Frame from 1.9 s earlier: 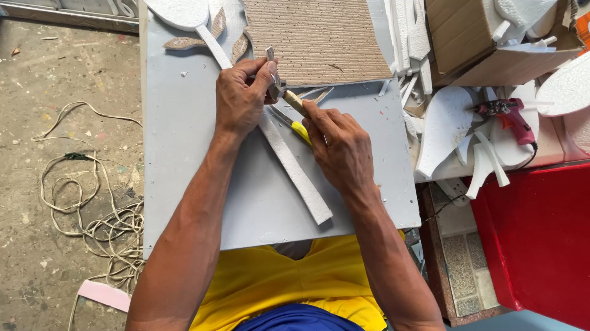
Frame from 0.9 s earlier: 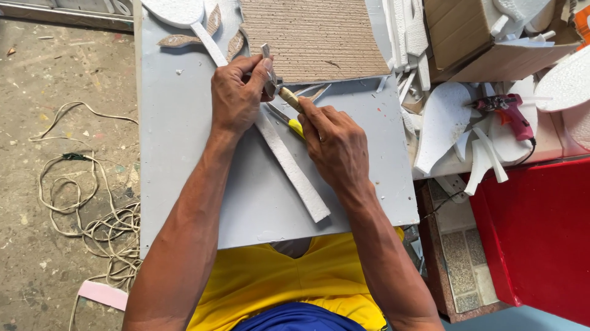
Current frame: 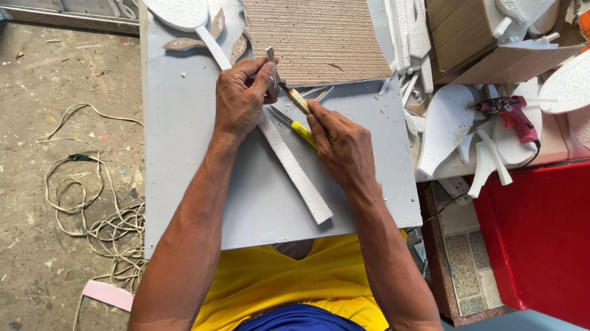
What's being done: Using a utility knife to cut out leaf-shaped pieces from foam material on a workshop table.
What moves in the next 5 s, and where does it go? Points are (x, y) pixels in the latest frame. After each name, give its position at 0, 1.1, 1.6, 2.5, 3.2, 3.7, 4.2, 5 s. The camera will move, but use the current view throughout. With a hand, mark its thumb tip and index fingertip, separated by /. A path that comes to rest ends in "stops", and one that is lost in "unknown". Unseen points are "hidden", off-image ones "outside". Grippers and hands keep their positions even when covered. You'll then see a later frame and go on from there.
wooden-handled carving tool: (301, 103) (300, 99) (300, 98) (306, 100) (298, 103) (297, 103) (297, 103) (317, 94)
left hand: (273, 64)/(279, 56) (276, 68)/(283, 64) (276, 68)/(283, 64) (275, 68)/(282, 65) (277, 68)/(283, 73) (278, 67)/(282, 75) (276, 68)/(282, 72) (268, 62)/(272, 56)
right hand: (310, 119)/(308, 101) (308, 116)/(308, 97) (308, 115)/(308, 96) (314, 116)/(314, 97) (307, 120)/(305, 103) (306, 120)/(304, 102) (306, 121)/(306, 102) (323, 109)/(321, 91)

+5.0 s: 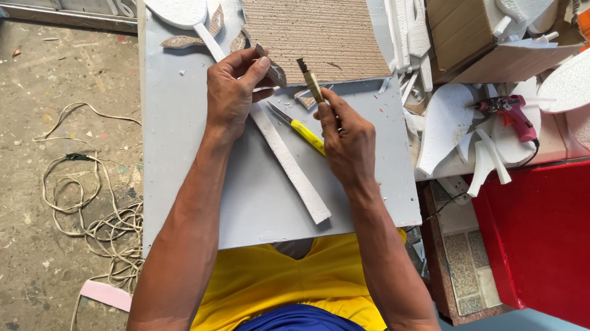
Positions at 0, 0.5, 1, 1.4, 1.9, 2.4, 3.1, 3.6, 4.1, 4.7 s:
wooden-handled carving tool: (316, 92) (299, 93) (296, 92) (298, 94) (293, 92) (292, 90) (291, 89) (290, 89) (292, 90) (309, 92)
left hand: (267, 59)/(271, 54) (273, 62)/(272, 62) (273, 62)/(273, 63) (270, 61)/(271, 64) (270, 61)/(269, 64) (268, 60)/(269, 63) (266, 61)/(268, 65) (268, 60)/(269, 64) (268, 60)/(269, 66) (272, 62)/(276, 60)
right hand: (322, 107)/(321, 89) (305, 110)/(305, 89) (303, 109)/(303, 87) (305, 112)/(304, 90) (302, 114)/(298, 86) (301, 115)/(295, 87) (302, 114)/(296, 87) (300, 114)/(294, 87) (302, 117)/(297, 88) (308, 106)/(315, 82)

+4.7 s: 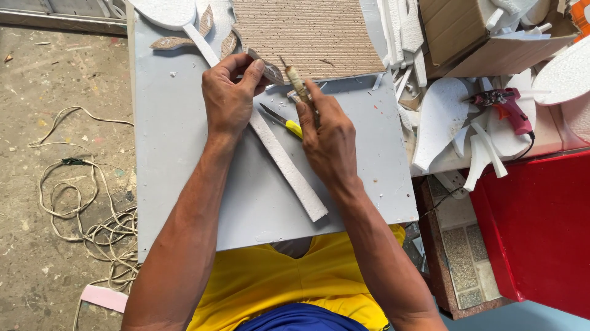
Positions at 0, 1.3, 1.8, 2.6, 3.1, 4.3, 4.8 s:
small brown foam leaf: (267, 68) (297, 91) (292, 76) (289, 50) (300, 68) (302, 59) (274, 71)
wooden-handled carving tool: (301, 90) (319, 74) (321, 48) (323, 66) (347, 60) (351, 71) (329, 74)
left hand: (262, 60)/(266, 58) (302, 82)/(301, 78) (290, 75)/(291, 69) (286, 65)/(286, 54) (280, 68)/(289, 62) (278, 62)/(276, 55) (265, 57)/(260, 48)
right hand: (300, 104)/(306, 80) (309, 91)/(307, 96) (302, 74)/(301, 51) (292, 75)/(290, 74) (320, 65)/(320, 51) (324, 67)/(325, 62) (303, 77)/(305, 67)

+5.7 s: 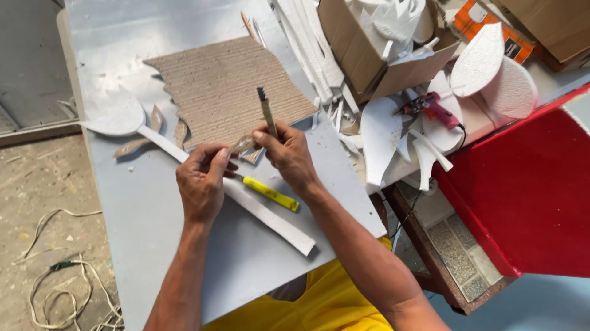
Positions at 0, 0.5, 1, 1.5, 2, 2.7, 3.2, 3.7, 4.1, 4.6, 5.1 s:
wooden-handled carving tool: (270, 122) (273, 119) (497, 8) (396, 9) (275, 153) (287, 169) (287, 169) (291, 133) (295, 151) stops
yellow utility knife: (264, 190) (264, 190) (264, 190) (264, 190) (264, 190) (264, 190) (264, 190) (264, 190) (258, 184) (320, 138) (314, 130)
brown ribbed foam sheet: (230, 92) (230, 92) (230, 92) (230, 92) (230, 92) (243, 68) (216, 60) (205, 56) (203, 57) (208, 61) (249, 71)
left hand: (227, 148)/(231, 146) (224, 139)/(227, 134) (229, 141)/(227, 130) (211, 140)/(213, 132) (219, 155)/(195, 131) (204, 139)/(191, 114) (190, 129)/(191, 132) (182, 125)/(182, 133) (187, 125)/(173, 120) (209, 134)/(190, 118) (228, 140)/(219, 128)
right hand: (253, 134)/(252, 132) (254, 125)/(252, 127) (478, 21)/(473, 25) (382, 34)/(394, 13) (275, 157)/(277, 138) (300, 101)/(308, 93) (294, 102)/(312, 87) (293, 141)/(295, 131) (267, 194)/(272, 190) (296, 155)/(305, 140) (284, 137)/(288, 120)

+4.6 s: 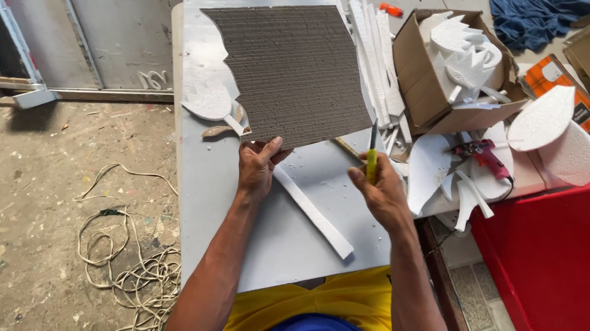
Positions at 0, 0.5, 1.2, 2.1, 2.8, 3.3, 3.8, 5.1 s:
yellow utility knife: (372, 161) (368, 152) (326, 153) (280, 125) (297, 138) (288, 131) (295, 138) (296, 148)
brown ribbed foam sheet: (291, 75) (325, 91) (317, 93) (317, 87) (319, 92) stops
left hand: (280, 137)/(266, 120) (296, 146)/(290, 134) (282, 139)/(276, 131) (277, 134)/(274, 129) (278, 135)/(276, 130) (279, 135)/(277, 131) (275, 135)/(274, 132) (279, 134)/(278, 133)
right hand: (351, 172)/(360, 160) (343, 154)/(349, 140) (330, 167)/(326, 153) (293, 135)/(286, 125) (310, 149)/(302, 136) (307, 144)/(295, 129) (313, 151)/(303, 135) (303, 161)/(304, 156)

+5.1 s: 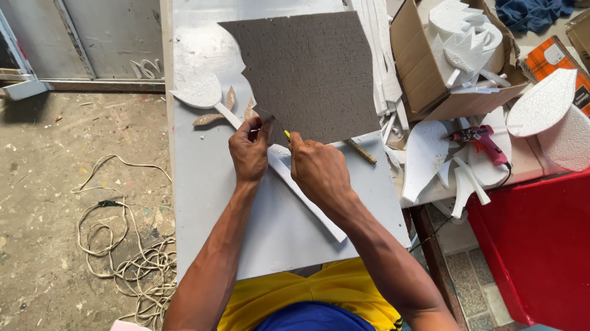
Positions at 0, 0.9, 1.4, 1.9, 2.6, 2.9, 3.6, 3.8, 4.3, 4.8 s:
yellow utility knife: (288, 135) (287, 141) (292, 133) (291, 142) (289, 143) (295, 150) (315, 160) (329, 166) (302, 138) (297, 135)
brown ribbed foam sheet: (308, 77) (308, 78) (301, 71) (308, 78) (307, 77) (309, 82) (276, 84) stops
right hand: (294, 147)/(296, 143) (291, 152)/(295, 157) (295, 142)/(296, 134) (293, 154)/(295, 144) (294, 157)/(293, 146) (300, 164)/(299, 154) (321, 173)/(321, 168) (332, 180)/(332, 174) (302, 151)/(305, 135) (298, 147)/(300, 134)

